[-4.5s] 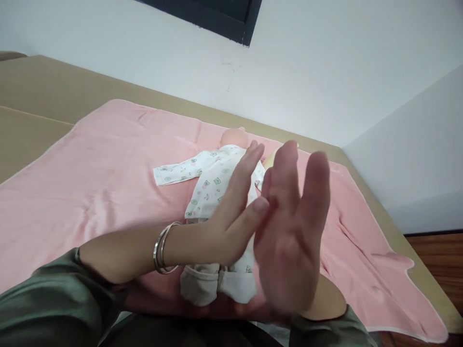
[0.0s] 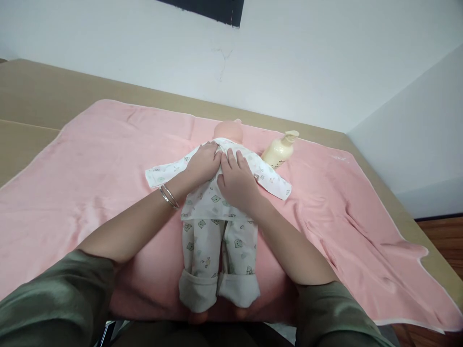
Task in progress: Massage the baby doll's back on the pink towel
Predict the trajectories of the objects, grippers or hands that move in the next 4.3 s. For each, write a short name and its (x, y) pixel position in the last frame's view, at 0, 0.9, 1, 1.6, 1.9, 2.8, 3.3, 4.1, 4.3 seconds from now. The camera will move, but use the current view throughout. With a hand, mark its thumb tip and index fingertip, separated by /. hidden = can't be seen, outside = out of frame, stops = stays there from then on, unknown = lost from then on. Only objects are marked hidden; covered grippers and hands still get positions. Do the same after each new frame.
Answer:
left hand: (218, 149)/(221, 151) (226, 163)/(225, 158) (226, 164)/(226, 160) (221, 153)/(223, 146) (226, 159)/(222, 149) (223, 159)/(219, 148) (221, 163)/(221, 162) (224, 161)/(224, 151) (227, 176)/(227, 157)
right hand: (221, 172)/(221, 152) (236, 154)/(244, 144) (236, 153)/(244, 146) (227, 160)/(233, 143) (235, 157)/(233, 143) (233, 156)/(239, 146) (226, 161)/(230, 147) (229, 163)/(224, 157) (230, 160)/(234, 145)

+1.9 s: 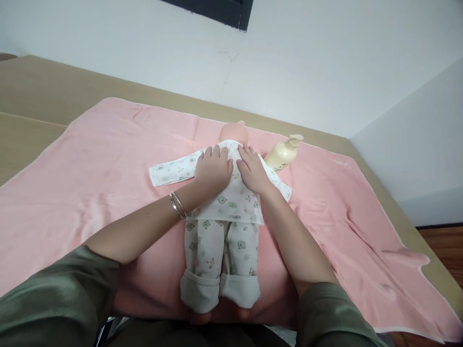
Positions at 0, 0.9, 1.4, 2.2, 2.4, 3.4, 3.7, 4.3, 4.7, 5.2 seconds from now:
left hand: (230, 160)/(226, 150) (227, 160)/(223, 150) (224, 164)/(224, 163) (227, 162)/(228, 152) (230, 177)/(230, 158) (225, 158)/(219, 146) stops
right hand: (239, 158)/(237, 144) (237, 158)/(242, 147) (230, 162)/(234, 148) (233, 164)/(227, 158) (233, 161)/(237, 147) (233, 161)/(234, 146) stops

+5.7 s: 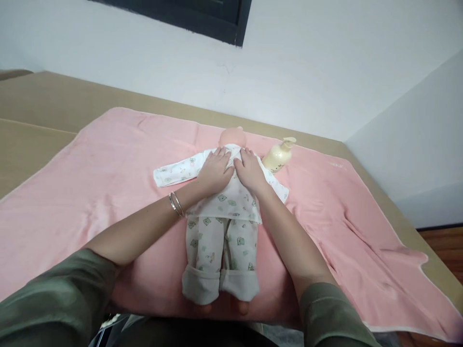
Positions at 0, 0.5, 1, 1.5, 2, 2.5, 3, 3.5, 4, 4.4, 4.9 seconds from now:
left hand: (230, 163)/(229, 151) (224, 155)/(222, 148) (228, 155)/(222, 158) (230, 165)/(227, 158) (227, 157)/(223, 152) (227, 160)/(226, 152) (226, 158)/(223, 151) (229, 163)/(228, 158) (230, 165)/(226, 152) (222, 157)/(224, 159) (222, 157)/(223, 152)

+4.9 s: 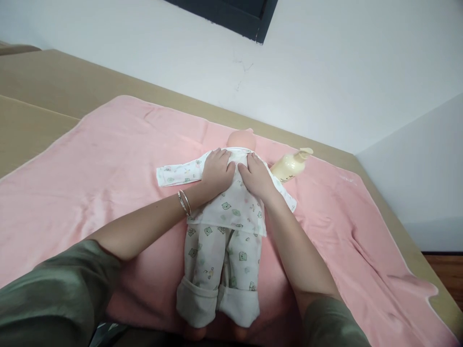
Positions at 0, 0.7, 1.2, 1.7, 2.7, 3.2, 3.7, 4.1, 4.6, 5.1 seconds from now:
left hand: (231, 161)/(232, 155) (229, 161)/(234, 154) (229, 162)/(234, 155) (230, 162)/(236, 157) (269, 159)/(276, 157) (286, 115)/(290, 128) (283, 116)/(300, 131) (275, 122)/(273, 131) (219, 89)/(250, 83) (250, 119)/(287, 125)
right hand: (241, 162)/(244, 153) (240, 164)/(241, 151) (241, 166)/(242, 152) (236, 168)/(237, 155) (298, 153)/(296, 126) (293, 133)/(304, 122) (291, 136)/(288, 136) (285, 141)/(289, 137) (282, 148)/(295, 133) (239, 164)/(245, 117)

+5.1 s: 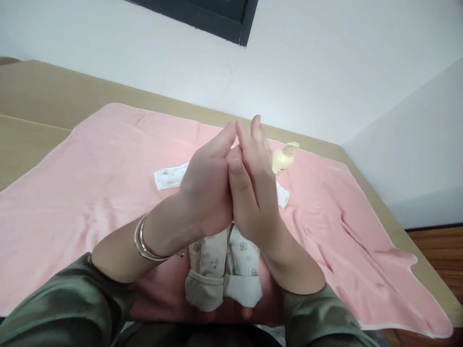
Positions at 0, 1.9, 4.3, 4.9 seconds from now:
left hand: (238, 120)/(271, 123) (268, 152)/(282, 130) unknown
right hand: (232, 158)/(234, 118) (286, 148)/(266, 98) (313, 252)/(346, 144) unknown

